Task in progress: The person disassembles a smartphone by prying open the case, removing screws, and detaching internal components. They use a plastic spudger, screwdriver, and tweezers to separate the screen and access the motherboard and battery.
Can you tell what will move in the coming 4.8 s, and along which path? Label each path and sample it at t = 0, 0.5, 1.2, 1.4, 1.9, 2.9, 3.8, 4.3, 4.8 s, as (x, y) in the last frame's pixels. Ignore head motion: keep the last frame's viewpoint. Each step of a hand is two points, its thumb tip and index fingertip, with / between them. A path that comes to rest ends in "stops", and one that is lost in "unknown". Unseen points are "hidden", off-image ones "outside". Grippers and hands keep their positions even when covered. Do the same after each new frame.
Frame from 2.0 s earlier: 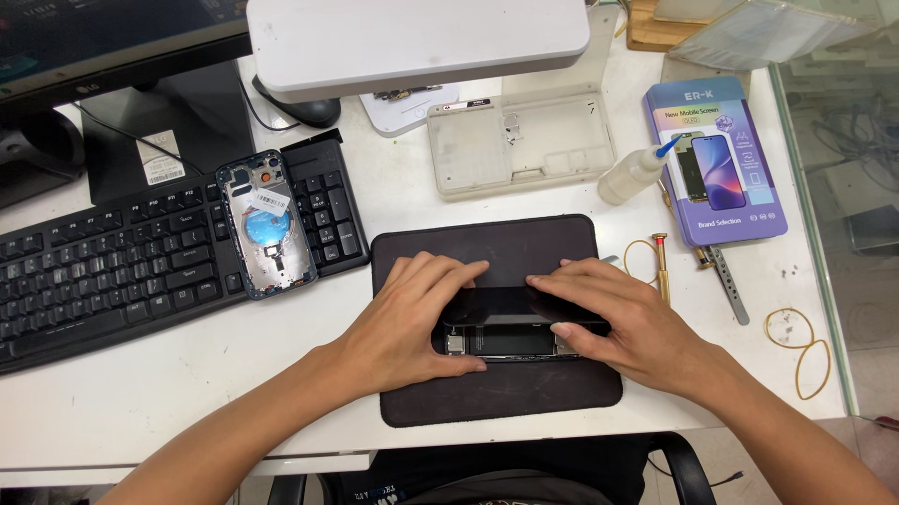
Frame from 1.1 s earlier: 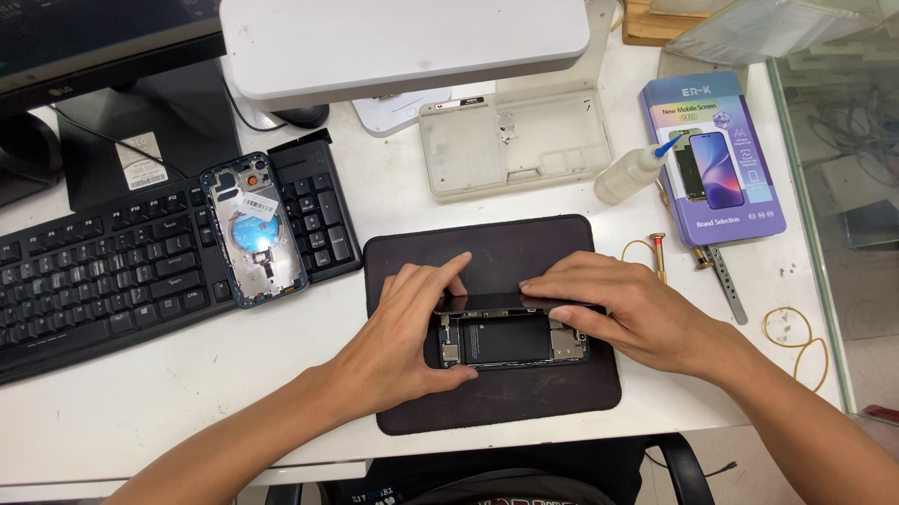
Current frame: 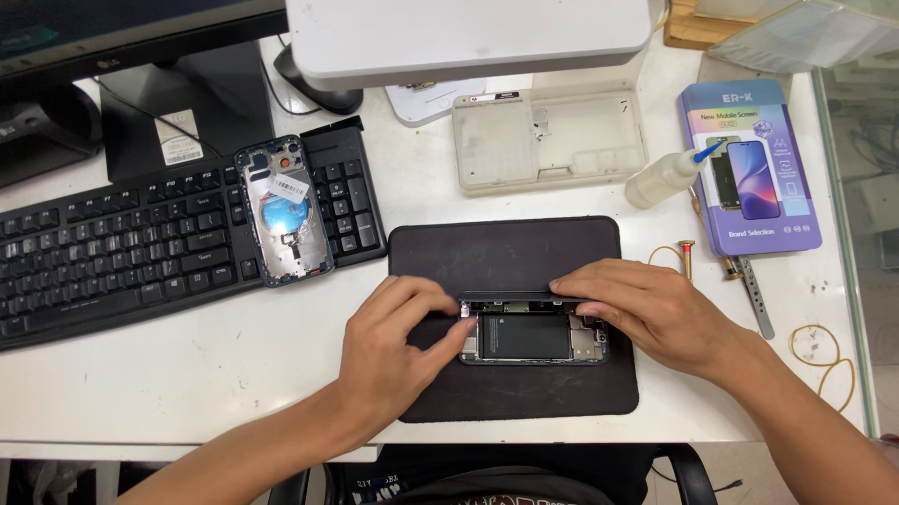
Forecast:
black smartphone screen: (528, 297) (529, 298) (530, 299) (527, 290) (537, 287) (542, 283) (549, 286) (485, 282) (500, 284)
curved metal tweezers: (754, 297) (754, 297) (754, 297) (754, 297) (754, 297) (754, 297) (754, 297) (754, 297) (735, 290)
left hand: (463, 324)/(450, 314) (438, 332)/(443, 335) (203, 378)/(119, 340) (435, 406)/(426, 317) (501, 388)/(526, 297) (510, 370)/(515, 291) (512, 376)/(513, 290) (469, 360)/(454, 278) (478, 372)/(464, 276)
right hand: (581, 317)/(561, 288) (578, 317)/(563, 292) (577, 315)/(562, 292) (577, 301)/(561, 285) (571, 291)/(557, 276) (794, 244)/(803, 220) (796, 285)/(835, 243) (830, 396)/(841, 381) (685, 238)/(695, 229)

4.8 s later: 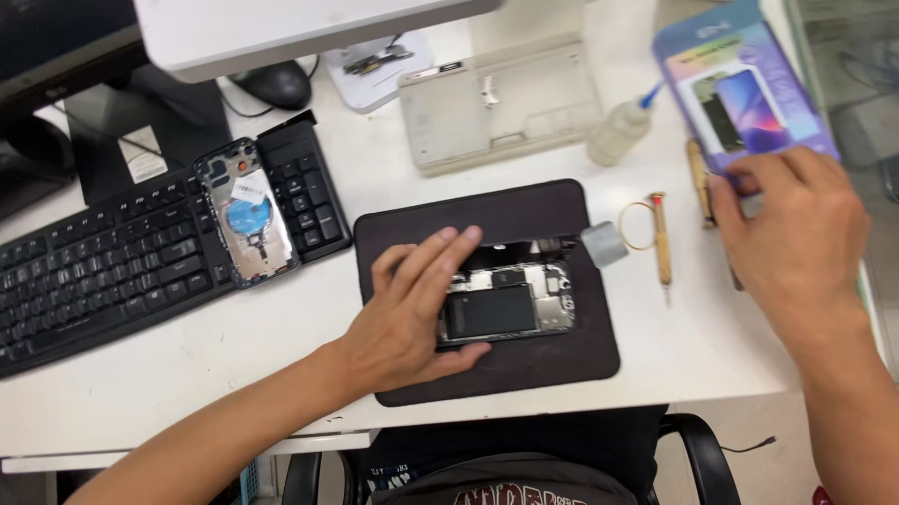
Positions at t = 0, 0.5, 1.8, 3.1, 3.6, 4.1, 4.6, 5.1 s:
black smartphone screen: (506, 252) (531, 271) (528, 265) (525, 264) (516, 265) (525, 270) stops
all-gold precision screwdriver: (700, 180) (726, 186) (540, 284) (512, 290) (539, 286) (572, 282) (557, 300) (537, 296)
curved metal tweezers: (775, 238) (754, 230) (725, 250) stops
left hand: (485, 348)/(463, 250) (507, 375)/(483, 284) (510, 383)/(486, 281) (507, 384)/(482, 278) (509, 377)/(470, 273) (502, 344)/(497, 309) (498, 334)/(486, 324) (498, 336)/(486, 326)
right hand: (722, 182)/(734, 171) (726, 215)/(750, 210) (542, 308)/(544, 250) (513, 329)/(511, 293) (519, 336)/(503, 270) (578, 298)/(595, 217) (562, 313)/(572, 248) (540, 313)/(535, 256)

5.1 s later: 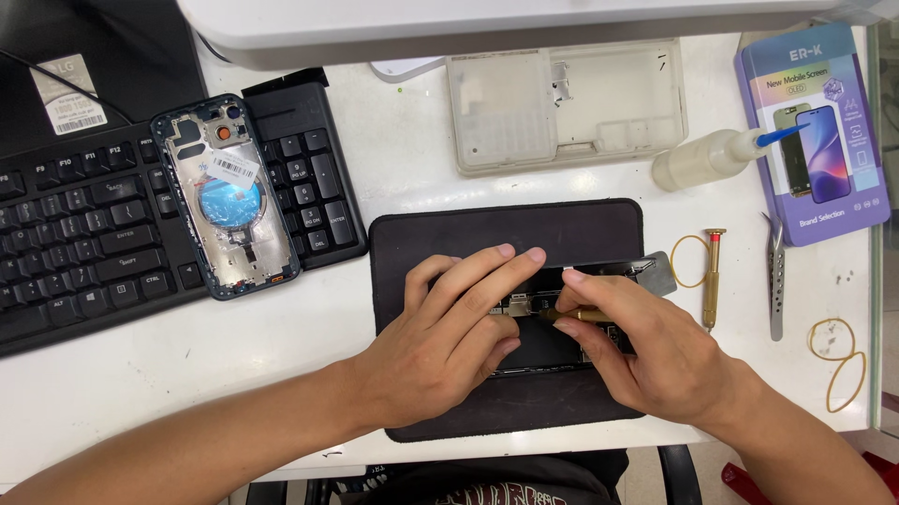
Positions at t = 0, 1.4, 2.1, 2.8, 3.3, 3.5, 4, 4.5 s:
all-gold precision screwdriver: (580, 316) (620, 324) (602, 308) (558, 311) (556, 311) (524, 312) (511, 315) (536, 314)
left hand: (516, 346)/(506, 335) (520, 348)/(503, 335) (516, 345)/(493, 339) (504, 343)/(490, 331) (503, 345)/(489, 338) (506, 342)/(496, 329) (485, 326)/(485, 323) (498, 339)/(503, 309)
right hand: (564, 325)/(577, 270) (599, 337)/(623, 248) (587, 317)/(612, 240) (545, 324)/(550, 271) (543, 323)/(549, 269) (537, 340)/(533, 307) (519, 380)/(498, 333) (542, 373)/(510, 307)

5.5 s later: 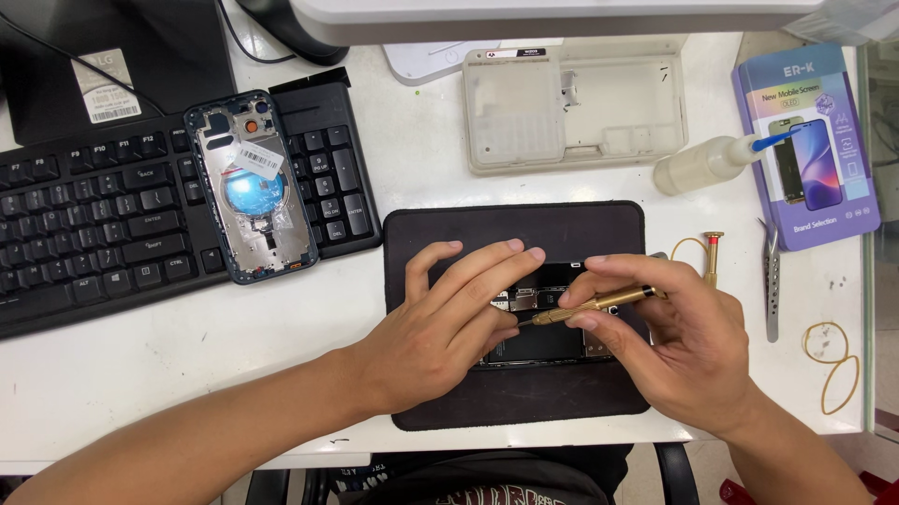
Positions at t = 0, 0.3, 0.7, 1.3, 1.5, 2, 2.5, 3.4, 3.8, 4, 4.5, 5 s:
all-gold precision screwdriver: (593, 304) (609, 360) (542, 347) (536, 345) (530, 342) (556, 346) (537, 358) (609, 116) (676, 316) (668, 312) (664, 321) (657, 327)
small metal connector cover plate: (524, 299) (524, 299) (524, 299) (524, 301) (525, 303) (523, 322) (525, 328) (639, 89) (684, 86) stops
left hand: (518, 344)/(505, 329) (513, 339)/(501, 327) (511, 337)/(497, 330) (511, 337)/(497, 328) (510, 338)/(494, 328) (509, 336)/(493, 327) (509, 338)/(491, 329) (502, 341)/(497, 332) (506, 347)/(500, 346) (525, 335)/(518, 325) (649, 70)/(652, 65) (655, 59)/(682, 48)
right hand: (587, 319)/(598, 258) (607, 349)/(591, 305) (536, 345)/(532, 301) (542, 338)/(519, 304) (541, 333)/(530, 307) (539, 351)/(542, 315) (544, 355)/(539, 319) (650, 127)/(651, 127) (645, 305)/(645, 268) (640, 297)/(644, 272) (654, 298)/(647, 274) (657, 304)/(647, 278)

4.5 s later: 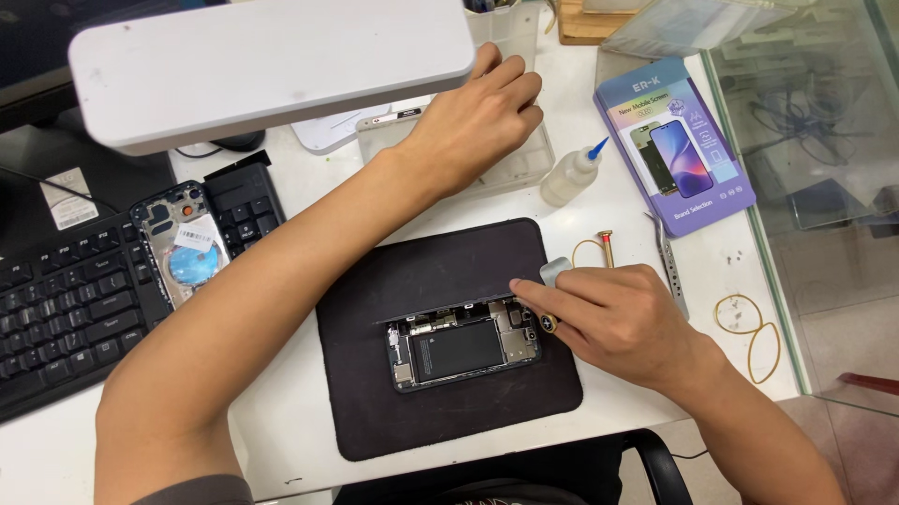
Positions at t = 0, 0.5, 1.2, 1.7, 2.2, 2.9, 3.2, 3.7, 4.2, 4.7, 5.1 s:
black smartphone screen: (447, 307) (449, 308) (448, 310) (457, 297) stops
all-gold precision screwdriver: (548, 323) (547, 329) (544, 332) (537, 304) (672, 293) (527, 307) (520, 310) stops
left hand: (507, 120)/(508, 116) (506, 112)/(525, 100) (515, 125)/(504, 122) (461, 380)/(468, 298) (455, 403)/(464, 305) (452, 408)/(456, 307) (455, 410)/(455, 307) (455, 403)/(451, 302) (456, 403)/(447, 299) (463, 377)/(448, 306) (466, 368)/(451, 338)
right hand: (542, 305)/(520, 284) (550, 310)/(522, 288) (543, 314)/(519, 292) (536, 293)/(509, 268) (721, 270)/(629, 247) (513, 325)/(526, 276) (510, 330)/(515, 281) (500, 330)/(525, 326) (500, 347)/(461, 299) (510, 338)/(494, 267) (512, 327)/(511, 261)

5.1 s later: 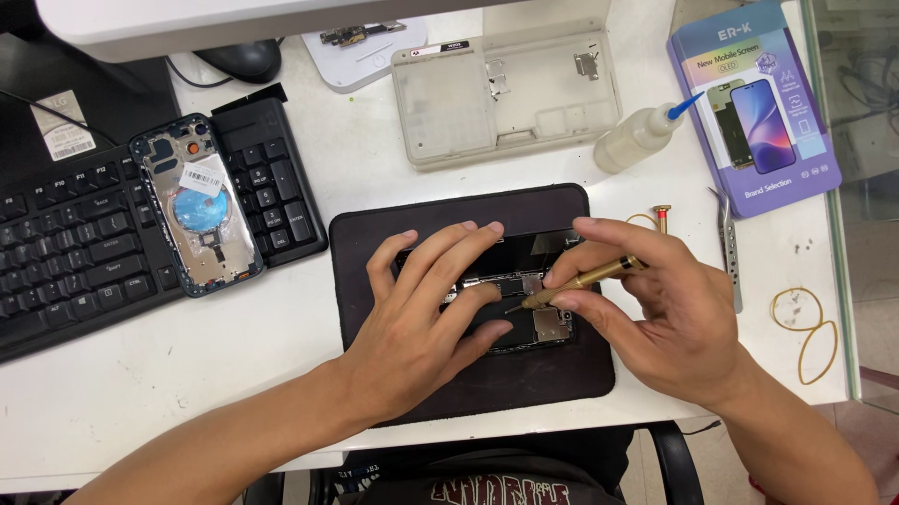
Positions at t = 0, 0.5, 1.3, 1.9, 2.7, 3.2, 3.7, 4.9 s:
black smartphone screen: (499, 254) (501, 256) (507, 254) (504, 253) (497, 254) (503, 253) (498, 256) (414, 244)
all-gold precision screwdriver: (579, 282) (615, 289) (610, 275) (600, 265) (611, 275) (618, 282) (575, 295) (605, 199)
left hand: (504, 336)/(492, 302) (500, 325)/(490, 312) (497, 323)/(483, 315) (498, 325)/(483, 316) (491, 319)/(479, 311) (491, 322)/(482, 311) (493, 331)/(478, 312) (411, 300)/(398, 299)
right hand: (569, 297)/(584, 222) (593, 291)/(626, 232) (591, 278)/(615, 229) (579, 275)/(601, 222) (570, 299)/(538, 234) (590, 304)/(595, 220) (556, 312)/(567, 222) (566, 229)/(581, 207)

